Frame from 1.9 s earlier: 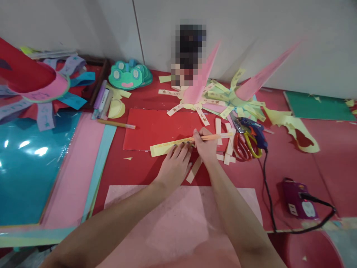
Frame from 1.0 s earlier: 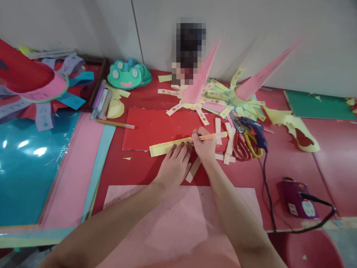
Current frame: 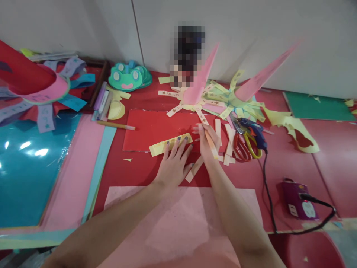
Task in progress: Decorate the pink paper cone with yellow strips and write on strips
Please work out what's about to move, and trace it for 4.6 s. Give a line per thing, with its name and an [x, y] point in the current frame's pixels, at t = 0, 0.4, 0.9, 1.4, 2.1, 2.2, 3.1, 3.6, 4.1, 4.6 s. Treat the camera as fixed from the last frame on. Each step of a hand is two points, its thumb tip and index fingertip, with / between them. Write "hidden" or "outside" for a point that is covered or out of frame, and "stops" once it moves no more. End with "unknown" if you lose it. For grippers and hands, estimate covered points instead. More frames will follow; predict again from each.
yellow paper strip: [171, 144] [171, 144] [171, 144] [177, 140] [191, 137] [191, 137] [196, 139] stops
right hand: [201, 127]/[197, 125] [201, 126]/[195, 126] [194, 130]/[192, 128] [196, 132]/[195, 129] [209, 131]/[206, 128] [211, 130]/[209, 125] [190, 134]/[187, 139] [188, 132]/[191, 137] [190, 132]/[194, 138] [188, 131]/[192, 140]

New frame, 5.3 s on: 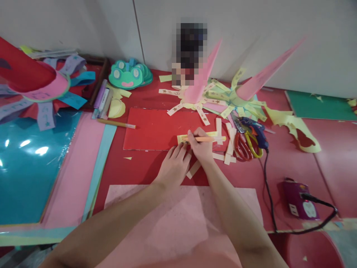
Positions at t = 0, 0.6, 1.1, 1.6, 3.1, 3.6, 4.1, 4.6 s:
orange marker pen: [205, 139] [204, 139] [204, 138] [204, 139] [206, 139] [206, 138] [206, 138] [217, 137]
right hand: [189, 132]/[196, 142] [188, 132]/[194, 142] [189, 132]/[195, 142] [189, 132]/[195, 142] [191, 131]/[196, 141] [191, 133]/[198, 141] [190, 131]/[197, 141] [202, 127]/[201, 137]

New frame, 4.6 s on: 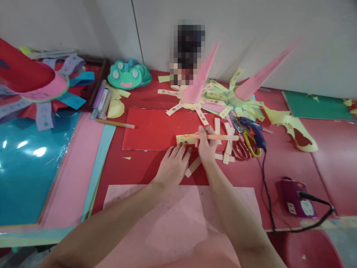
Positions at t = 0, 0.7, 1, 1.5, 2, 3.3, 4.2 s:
orange marker pen: [215, 137] [206, 138] stops
right hand: [201, 127]/[200, 137] [188, 131]/[196, 141] stops

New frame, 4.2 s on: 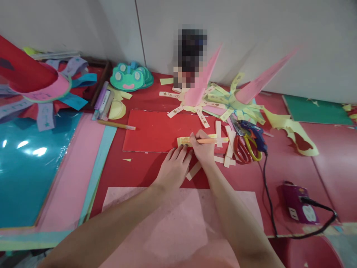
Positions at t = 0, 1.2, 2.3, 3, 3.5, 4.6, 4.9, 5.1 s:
orange marker pen: [208, 141] [208, 140] [217, 140] [228, 145] [218, 145] [207, 142] stops
right hand: [192, 133]/[198, 143] [193, 134]/[199, 143] [200, 128]/[203, 141] [213, 127]/[211, 139] [199, 130]/[201, 141] [192, 132]/[196, 144] stops

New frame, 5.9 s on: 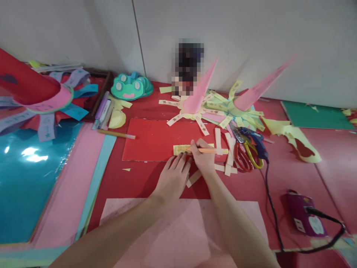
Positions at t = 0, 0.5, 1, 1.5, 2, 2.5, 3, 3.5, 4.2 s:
orange marker pen: [208, 150] [208, 150] [209, 151] [210, 150] [209, 150] [210, 150] [220, 151] [214, 157] [211, 150]
right hand: [192, 141]/[198, 153] [192, 141]/[198, 153] [193, 142]/[199, 153] [194, 141]/[199, 152] [195, 142]/[200, 153] [195, 141]/[200, 152] [205, 138]/[206, 150] [197, 141]/[199, 153] [195, 139]/[200, 152]

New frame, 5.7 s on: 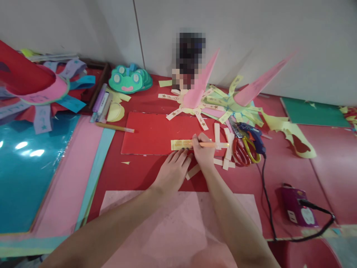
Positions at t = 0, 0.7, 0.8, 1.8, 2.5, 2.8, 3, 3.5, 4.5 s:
yellow paper strip: [190, 144] [190, 144] [190, 144] [190, 144] [190, 144] [190, 144] [190, 144] [190, 144] [172, 146]
orange marker pen: [209, 144] [210, 144] [210, 144] [210, 144] [211, 144] [211, 143] [211, 143] [223, 148] [216, 148]
right hand: [194, 135]/[199, 146] [194, 136]/[200, 147] [194, 137]/[200, 147] [196, 136]/[201, 146] [197, 137]/[202, 146] [196, 136]/[202, 146] [196, 138]/[202, 146] [212, 131]/[210, 138] [204, 132]/[201, 137]

